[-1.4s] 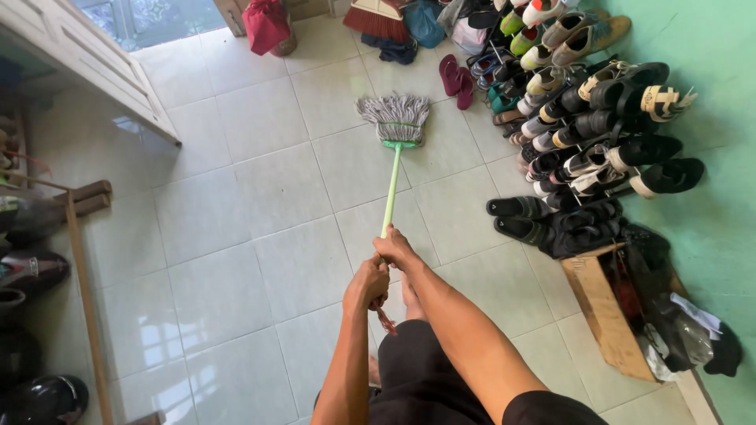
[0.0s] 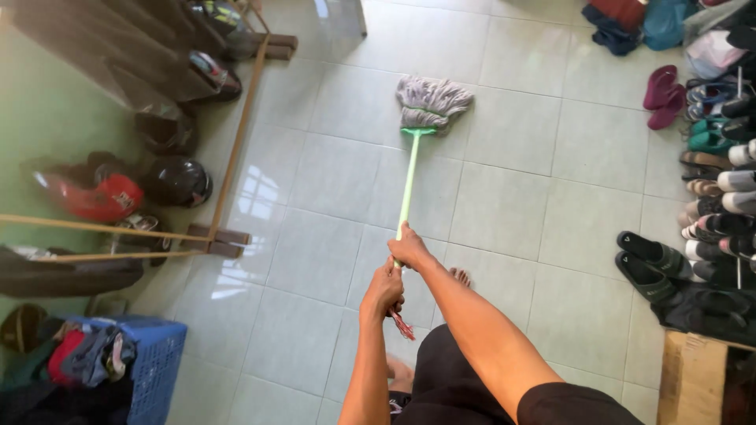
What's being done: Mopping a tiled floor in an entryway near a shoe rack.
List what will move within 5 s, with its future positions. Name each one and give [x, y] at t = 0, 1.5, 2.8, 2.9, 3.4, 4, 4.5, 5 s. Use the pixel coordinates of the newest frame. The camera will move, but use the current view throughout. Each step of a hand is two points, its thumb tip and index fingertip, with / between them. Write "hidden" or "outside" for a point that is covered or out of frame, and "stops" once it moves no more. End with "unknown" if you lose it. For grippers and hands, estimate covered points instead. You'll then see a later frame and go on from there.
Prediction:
string mop with green handle: [415, 148] [236, 71] [214, 43] [214, 42] [222, 99] [241, 100] [267, 39] outside
left hand: [396, 264]/[405, 267] [246, 188]/[253, 183] [210, 133]/[224, 140] [209, 132]/[226, 147] [193, 193]/[208, 200] [208, 195]/[226, 196] [246, 126]/[259, 134] [275, 42]/[285, 50]
right hand: [395, 240]/[411, 220] [251, 173]/[266, 151] [226, 133]/[245, 119] [226, 131]/[246, 117] [223, 184]/[249, 170] [236, 184]/[261, 171] [270, 125]/[289, 117] [303, 56]/[317, 54]

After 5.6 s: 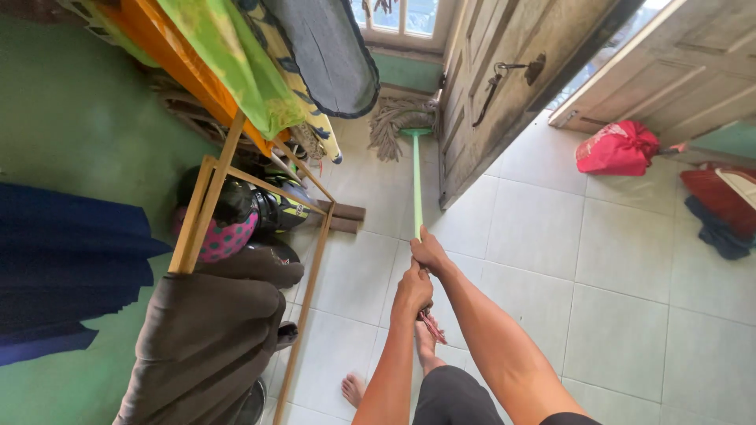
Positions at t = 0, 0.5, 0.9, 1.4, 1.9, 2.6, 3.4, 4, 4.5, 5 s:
string mop with green handle: [416, 148] [399, 158] [401, 151] [388, 251] [454, 356] outside outside outside outside outside
left hand: [420, 271]/[421, 256] [388, 271]/[399, 280] [421, 261]/[427, 262] [437, 369]/[438, 354] outside outside outside outside outside outside
right hand: [413, 239]/[416, 227] [382, 244]/[393, 230] [404, 231]/[402, 231] [411, 323]/[412, 314] outside/[463, 403] outside outside outside outside outside

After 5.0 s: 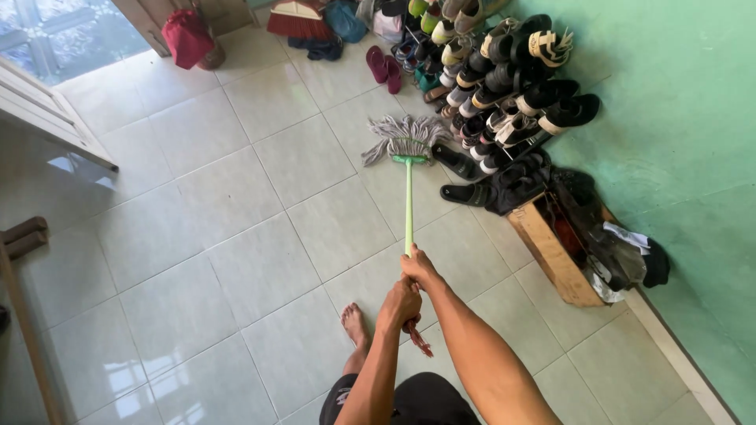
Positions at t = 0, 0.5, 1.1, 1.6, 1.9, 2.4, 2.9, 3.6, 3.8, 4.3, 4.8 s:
string mop with green handle: [409, 174] [429, 163] [422, 283] [474, 333] [469, 288] [455, 286] [425, 354] [395, 211] [377, 217] [318, 366] outside
black slide sandal: [457, 162] [469, 177] stops
black slide sandal: [469, 195] [469, 195] [469, 195] [479, 234] [485, 225] [483, 209] stops
left hand: [413, 283]/[414, 289] [419, 256]/[424, 263] outside outside [472, 421]/[476, 416] [456, 423]/[464, 423] outside [409, 333]/[403, 318] [400, 346]/[391, 332] outside outside
right hand: [405, 257]/[411, 246] [410, 238]/[419, 229] [411, 363]/[418, 340] [465, 416]/[470, 387] [458, 374]/[464, 352] [441, 370]/[448, 348] outside/[428, 401] [398, 303]/[407, 279] [391, 322]/[399, 289] outside/[365, 401] outside

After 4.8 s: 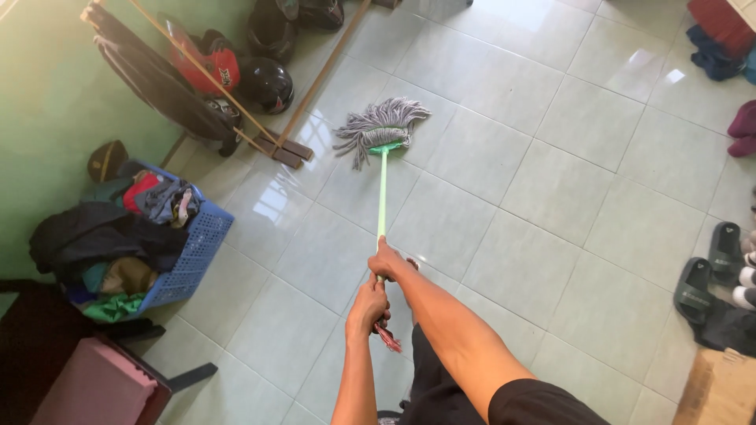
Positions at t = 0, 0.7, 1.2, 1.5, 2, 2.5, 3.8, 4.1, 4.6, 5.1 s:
string mop with green handle: [384, 164] [389, 56] [454, 164] [486, 267] [506, 328] [589, 257] [565, 269] [549, 265] [627, 197] [495, 95]
left hand: [379, 282]/[388, 279] [379, 144]/[383, 149] [365, 231]/[365, 236] [370, 304]/[370, 309] [387, 356]/[391, 355] [484, 288]/[475, 296] [463, 329]/[464, 331] [459, 336]/[453, 330] [525, 266]/[523, 271] [446, 198]/[451, 199]
right hand: [375, 259]/[386, 234] [375, 144]/[389, 132] [383, 218]/[409, 216] [400, 290]/[426, 296] [438, 330]/[445, 327] [493, 278]/[508, 284] [476, 300]/[498, 298] [476, 303]/[484, 301] [526, 254]/[550, 255] [440, 184]/[465, 174]

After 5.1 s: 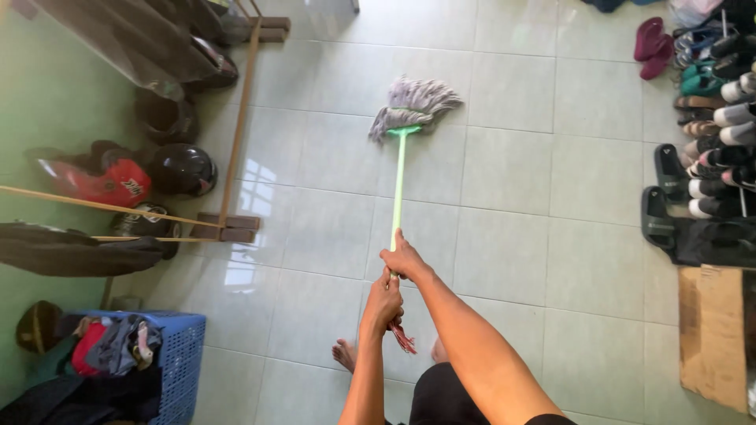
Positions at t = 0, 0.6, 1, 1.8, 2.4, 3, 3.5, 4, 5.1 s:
string mop with green handle: [402, 146] [280, 167] [291, 79] outside outside outside outside outside outside
left hand: [395, 275]/[401, 269] [277, 269]/[290, 271] [292, 191]/[296, 189] [356, 25]/[363, 35] outside outside outside outside outside
right hand: [385, 252]/[406, 226] [284, 245]/[296, 229] [295, 180]/[308, 165] [370, 40]/[385, 37] outside outside outside outside outside

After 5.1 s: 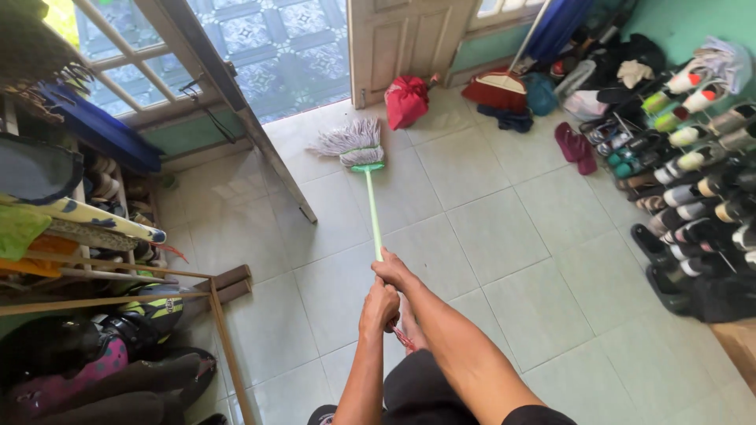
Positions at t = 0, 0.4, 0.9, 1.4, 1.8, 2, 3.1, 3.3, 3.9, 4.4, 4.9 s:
string mop with green handle: [370, 182] [443, 223] [478, 134] [458, 174] [413, 276] [419, 288] [708, 323] [625, 362] outside outside outside
left hand: [389, 288]/[389, 280] [432, 321]/[433, 317] [486, 229]/[485, 231] [460, 284]/[455, 272] [454, 411]/[451, 401] [468, 423]/[468, 413] outside outside outside outside outside
right hand: [376, 263]/[386, 243] [422, 287]/[429, 274] [470, 219]/[477, 205] [449, 263]/[459, 241] [429, 378]/[430, 340] [442, 387]/[440, 349] outside/[655, 394] outside outside outside outside

